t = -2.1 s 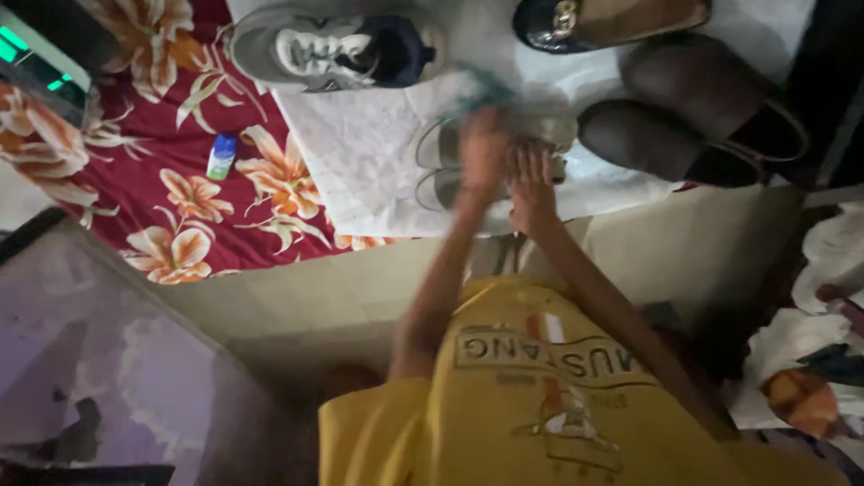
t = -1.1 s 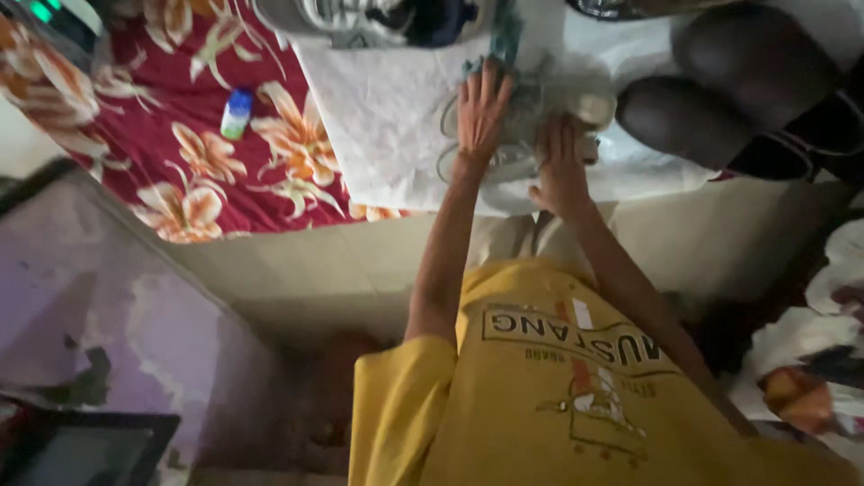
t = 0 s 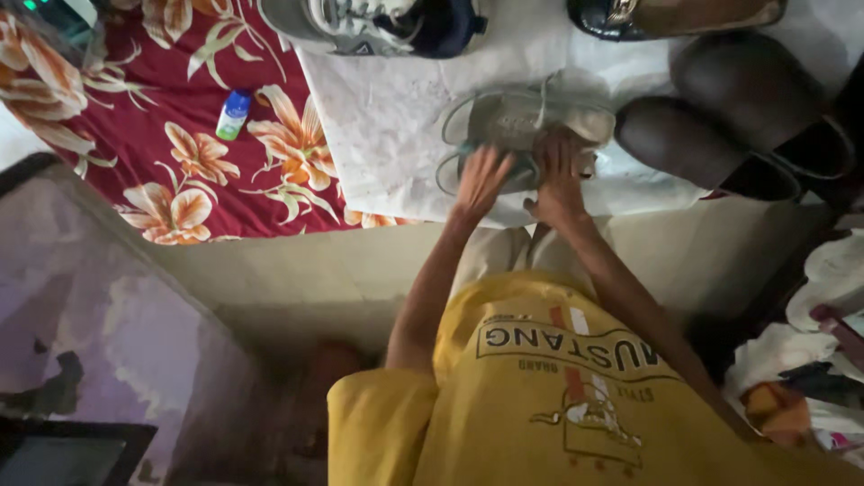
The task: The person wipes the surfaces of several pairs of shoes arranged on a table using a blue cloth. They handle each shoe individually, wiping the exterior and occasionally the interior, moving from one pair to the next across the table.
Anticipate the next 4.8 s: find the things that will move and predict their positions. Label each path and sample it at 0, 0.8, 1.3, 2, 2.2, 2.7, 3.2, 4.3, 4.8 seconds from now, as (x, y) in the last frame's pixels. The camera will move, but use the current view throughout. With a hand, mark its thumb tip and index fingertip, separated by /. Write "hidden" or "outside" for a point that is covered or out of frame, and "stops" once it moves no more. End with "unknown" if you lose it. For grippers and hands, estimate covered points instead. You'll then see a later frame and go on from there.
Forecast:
blue cloth: (483, 154) (481, 141) (476, 128) (486, 74) (404, 78) outside outside outside (423, 44)
pale grey strappy sandal: (527, 119) (527, 119) (522, 112) (543, 132) stops
pale grey strappy sandal: (518, 173) (518, 173) (513, 169) (552, 172) stops
left hand: (497, 175)/(510, 152) (501, 177)/(507, 157) (471, 152)/(477, 128) (474, 100)/(472, 53) (422, 121)/(393, 86) outside outside (411, 7)/outside (450, 94)/(428, 55)
right hand: (525, 204)/(540, 145) (528, 206)/(541, 152) (530, 187)/(532, 142) (526, 33)/outside (529, 31)/outside (536, 15)/outside (519, 33)/(519, 10) (528, 20)/outside (532, 10)/outside

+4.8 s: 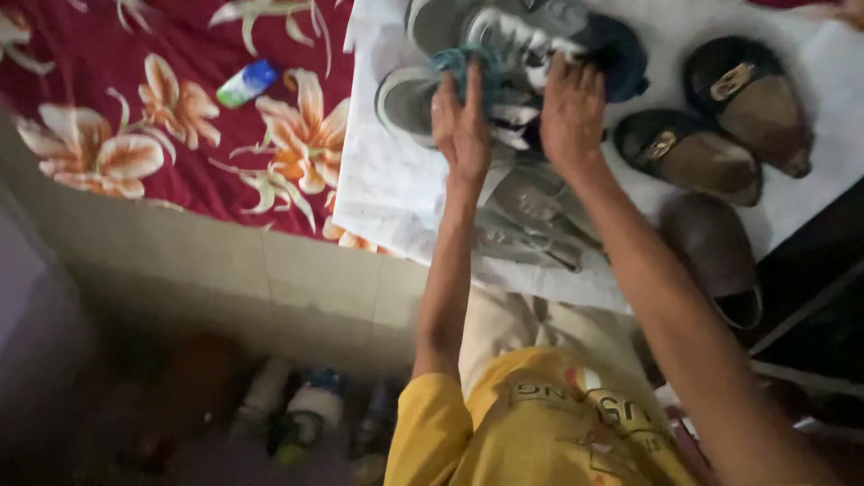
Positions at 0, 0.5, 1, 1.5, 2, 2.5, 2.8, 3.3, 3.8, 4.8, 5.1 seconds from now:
blue cloth: (467, 70) (464, 86) (482, 106) (478, 78) (429, 59) (450, 43) (462, 37) (411, 70) (507, 77) outside (608, 55)
grey and navy sneaker: (486, 113) (486, 113) (461, 80) (486, 63) (496, 71) (507, 70) (506, 68) (505, 78) (471, 55) (504, 92) (480, 95)
grey and navy sneaker: (527, 38) (545, 38) (562, 36) (585, 24) (587, 31) (596, 26) (592, 21) (586, 30) (566, 15) (584, 45) (554, 37)
left hand: (468, 123)/(470, 81) (471, 129)/(470, 94) (486, 136)/(469, 100) (484, 118)/(447, 87) (448, 89)/(402, 60) (469, 67)/(438, 31) (454, 50)/(437, 19) (468, 54)/(453, 14) (515, 95)/(514, 66) outside (622, 96)/(633, 89)
right hand: (557, 92)/(559, 60) (567, 80)/(569, 40) (562, 99)/(588, 42) (563, 93)/(614, 41) (576, 104)/(620, 47) (590, 95)/(626, 46) (587, 98)/(621, 47) (583, 98)/(619, 47) (559, 94)/(592, 58) (575, 110)/(589, 77) (554, 119)/(576, 81)

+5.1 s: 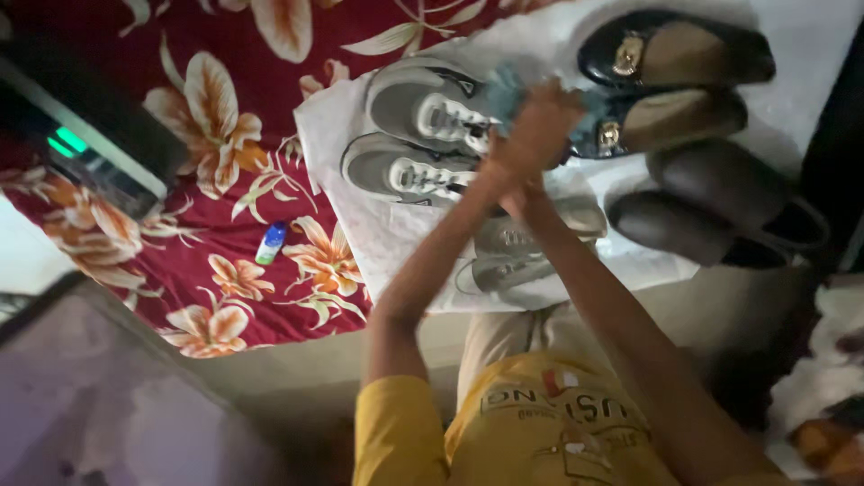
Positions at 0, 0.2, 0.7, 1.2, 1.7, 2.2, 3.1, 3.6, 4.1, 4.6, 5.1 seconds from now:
blue cloth: (513, 94) (449, 57) (507, 64) (503, 97) (426, 54) (413, 60) (444, 164) (446, 198) (384, 132) (391, 154) (494, 170)
grey and navy sneaker: (421, 175) (432, 186) (420, 163) (422, 179) (424, 161) (441, 157) (427, 152) (423, 144) (433, 167) (450, 165) (448, 152)
grey and navy sneaker: (452, 111) (479, 125) (470, 105) (463, 115) (490, 94) (477, 95) (461, 95) (433, 120) stops
left hand: (543, 118)/(550, 108) (472, 88)/(485, 75) (545, 100)/(564, 92) (551, 129)/(568, 122) (458, 96)/(456, 64) (429, 103)/(424, 83) (452, 189)/(435, 162) (465, 217)/(437, 201) (413, 144)/(384, 138) (415, 177)/(399, 168) (502, 196)/(486, 183)
right hand: (493, 162)/(492, 128) (496, 160)/(497, 136) (494, 154)/(499, 133) (496, 150)/(498, 132) (508, 139)/(510, 124) (510, 132)/(509, 120) (510, 128)/(510, 106) (495, 204)/(486, 165) (491, 201)/(503, 193) (519, 132)/(531, 162) (549, 141)/(555, 167)

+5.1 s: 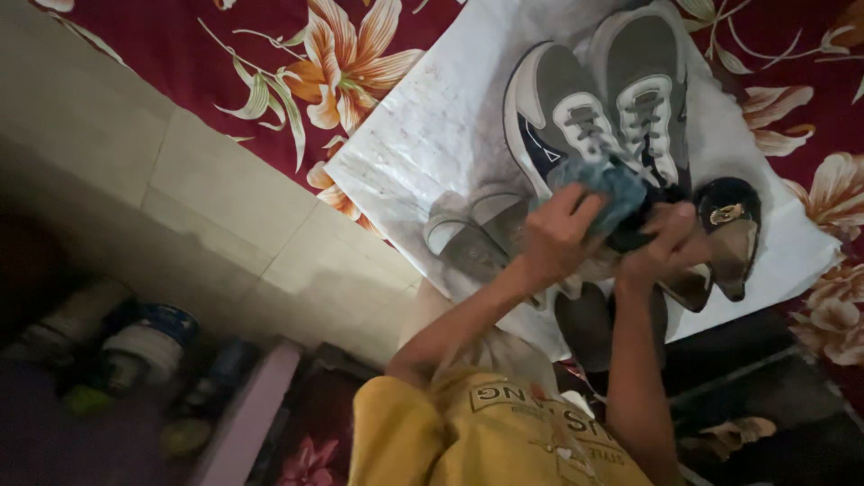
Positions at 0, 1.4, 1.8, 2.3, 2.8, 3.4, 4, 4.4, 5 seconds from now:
blue cloth: (607, 189) (619, 167) (628, 141) (597, 45) (607, 68) (555, 195) (538, 56) (542, 68) (533, 168)
grey and navy sneaker: (578, 135) (533, 165) (533, 165) (533, 165) (560, 168) (474, 130) (487, 156) (498, 167) (520, 142)
grey and navy sneaker: (645, 115) (633, 158) (631, 166) (646, 176) (644, 147) stops
left hand: (584, 212)/(594, 193) (648, 175)/(668, 159) (665, 186)/(682, 162) (629, 75)/(648, 39) (591, 100)/(614, 64) (564, 237)/(571, 236) (559, 127)/(562, 122) (571, 115)/(585, 115) (514, 196)/(539, 175)
right hand: (682, 212)/(652, 230) (746, 201)/(706, 224) (739, 208)/(706, 221) (764, 216)/(723, 236) (544, 248)/(563, 236) (462, 217)/(458, 214) (467, 220)/(466, 217) (478, 228)/(482, 219) (505, 231)/(508, 223)

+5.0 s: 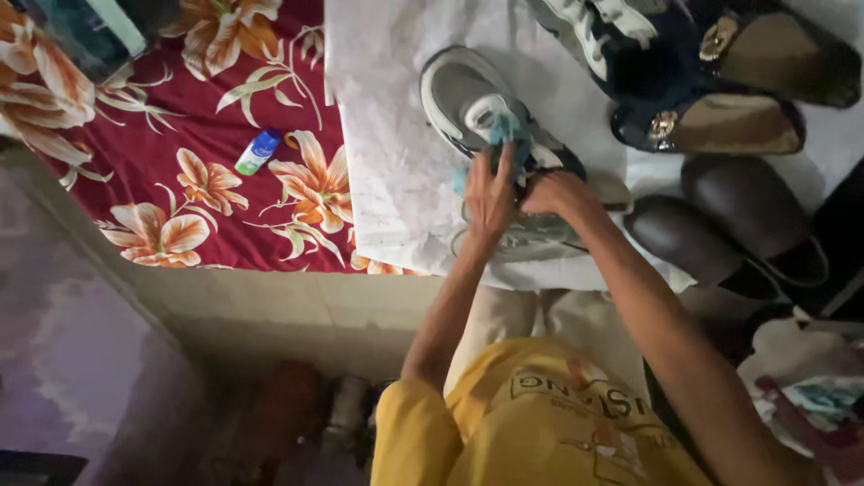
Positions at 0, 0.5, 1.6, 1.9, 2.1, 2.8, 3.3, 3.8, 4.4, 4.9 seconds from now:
blue cloth: (501, 140) (468, 149) (484, 143) (459, 80) (570, 141) (422, 116) (549, 140) (636, 172) (527, 71) (553, 130)
grey and navy sneaker: (494, 119) (497, 130) (494, 126) (521, 144) (519, 120) (510, 140) (520, 150) (521, 146) (525, 152) (529, 138)
left hand: (503, 173)/(509, 144) (467, 145)/(461, 123) (502, 178)/(485, 145) (486, 113)/(471, 79) (572, 188)/(583, 157) (435, 133)/(411, 106) (564, 132)/(582, 100) (627, 175)/(648, 166) (549, 134)/(564, 110) (532, 148)/(539, 124)
right hand: (524, 204)/(530, 193) (522, 205)/(533, 193) (538, 218)/(552, 195) (589, 157)/(603, 164) (627, 127)/(647, 128) (574, 191)/(583, 187) (562, 189)/(564, 171) (544, 200)/(550, 183) (545, 200)/(553, 179) (557, 201)/(562, 174)

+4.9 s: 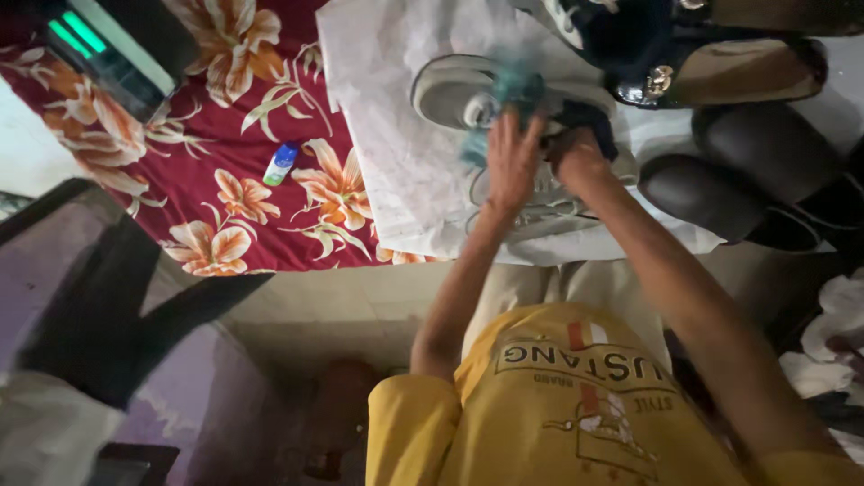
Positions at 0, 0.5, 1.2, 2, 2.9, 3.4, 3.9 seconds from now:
blue cloth: (510, 97) (439, 103) (427, 34) (415, 10) (485, 104) (393, 112) (412, 184)
grey and navy sneaker: (506, 105) (481, 121) stops
grey and navy sneaker: (601, 27) outside (515, 47) (509, 46) (515, 34) (529, 12) (559, 7)
left hand: (493, 120)/(494, 94) (465, 153)/(466, 110) (488, 40)/(487, 0) (474, 51)/(449, 13) (492, 149)/(487, 117) (426, 136)/(401, 122) (453, 197)/(423, 186)
right hand: (546, 165)/(548, 136) (552, 56)/(560, 5) (542, 109)/(535, 84) (540, 116)/(538, 82) (544, 79)/(538, 66) (541, 84)/(517, 46) (541, 69)/(516, 39)

